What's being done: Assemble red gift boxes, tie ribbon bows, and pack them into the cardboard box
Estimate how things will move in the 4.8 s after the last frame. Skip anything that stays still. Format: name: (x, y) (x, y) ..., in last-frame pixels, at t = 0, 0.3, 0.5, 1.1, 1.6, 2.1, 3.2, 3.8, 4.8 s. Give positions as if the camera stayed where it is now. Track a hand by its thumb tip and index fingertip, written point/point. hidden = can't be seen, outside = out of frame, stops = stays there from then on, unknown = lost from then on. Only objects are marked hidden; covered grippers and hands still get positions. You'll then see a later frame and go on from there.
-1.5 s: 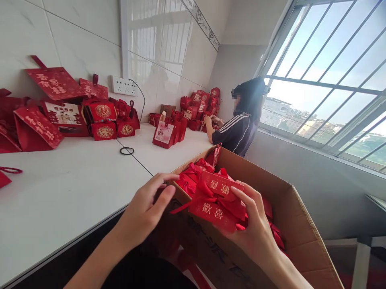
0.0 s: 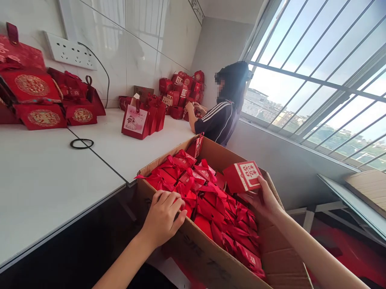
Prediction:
red gift box with ribbon bow: (242, 177) (225, 182) (216, 186) hidden hidden hidden hidden hidden hidden
red tapered gift box with pink wedding couple picture: (136, 121) (136, 121) (136, 121) (136, 121) (119, 127) outside outside (16, 145) outside
left hand: (183, 208)/(185, 208) (182, 208)/(183, 210) (183, 211)/(184, 210) (36, 190)/(55, 183) outside/(8, 178) outside outside outside outside

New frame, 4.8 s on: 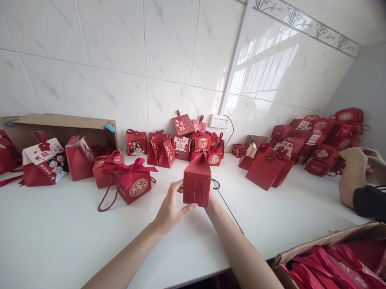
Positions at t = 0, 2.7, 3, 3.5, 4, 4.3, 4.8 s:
red tapered gift box with pink wedding couple picture: (197, 181) (189, 176) (191, 177) (189, 172) (188, 178) (185, 177) (180, 177)
left hand: (194, 201)/(185, 181) (186, 195)/(171, 172) (189, 200)/(175, 174) (179, 181)/(177, 178) (180, 181)/(179, 186) (178, 179)/(175, 185) (183, 182)/(176, 178)

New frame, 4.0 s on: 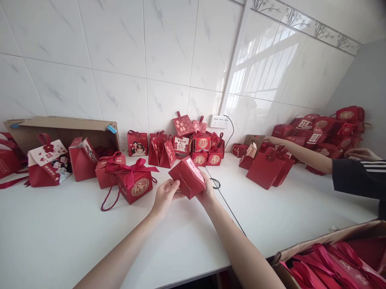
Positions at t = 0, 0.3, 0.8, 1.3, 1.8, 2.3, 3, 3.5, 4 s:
red tapered gift box with pink wedding couple picture: (188, 177) (186, 177) (181, 177) (180, 171) (181, 172) (181, 173) (182, 173) (185, 173) (187, 175)
left hand: (181, 180)/(180, 186) (179, 179)/(176, 185) (184, 182)/(177, 177) (184, 183)/(180, 177) (182, 184)/(179, 177) (182, 184)/(179, 177) (182, 185)/(180, 177) (172, 179)/(175, 174) (182, 195)/(175, 175)
right hand: (200, 169)/(192, 169) (196, 174)/(193, 174) (192, 176)/(189, 176) (195, 172)/(189, 173) (193, 173)/(189, 175) (193, 174)/(188, 175) (194, 173)/(189, 175) (196, 170)/(193, 171) (198, 171)/(194, 171)

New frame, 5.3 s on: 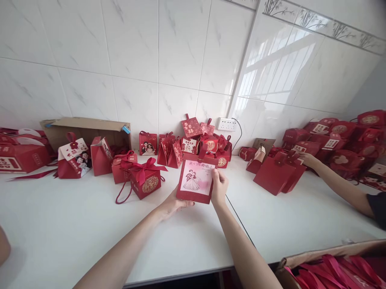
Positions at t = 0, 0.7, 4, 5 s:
red tapered gift box with pink wedding couple picture: (197, 180) (204, 188) (254, 264) outside
left hand: (195, 202)/(196, 191) (206, 221)/(207, 224) unknown
right hand: (214, 168)/(213, 179) (228, 170)/(225, 186) outside/(266, 261) outside

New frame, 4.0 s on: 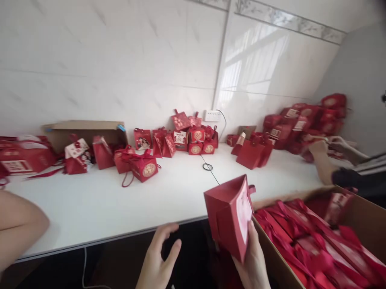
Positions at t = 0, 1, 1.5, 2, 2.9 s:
red tapered gift box with pink wedding couple picture: (230, 215) (250, 250) (273, 260) (286, 261) outside
right hand: (252, 225)/(240, 214) (294, 252)/(251, 242) unknown

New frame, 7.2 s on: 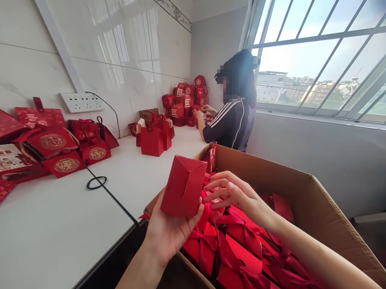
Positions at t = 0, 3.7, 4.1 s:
left hand: (176, 188)/(187, 181) (69, 239)/(81, 239) outside
right hand: (225, 180)/(211, 182) (114, 218)/(126, 202) outside

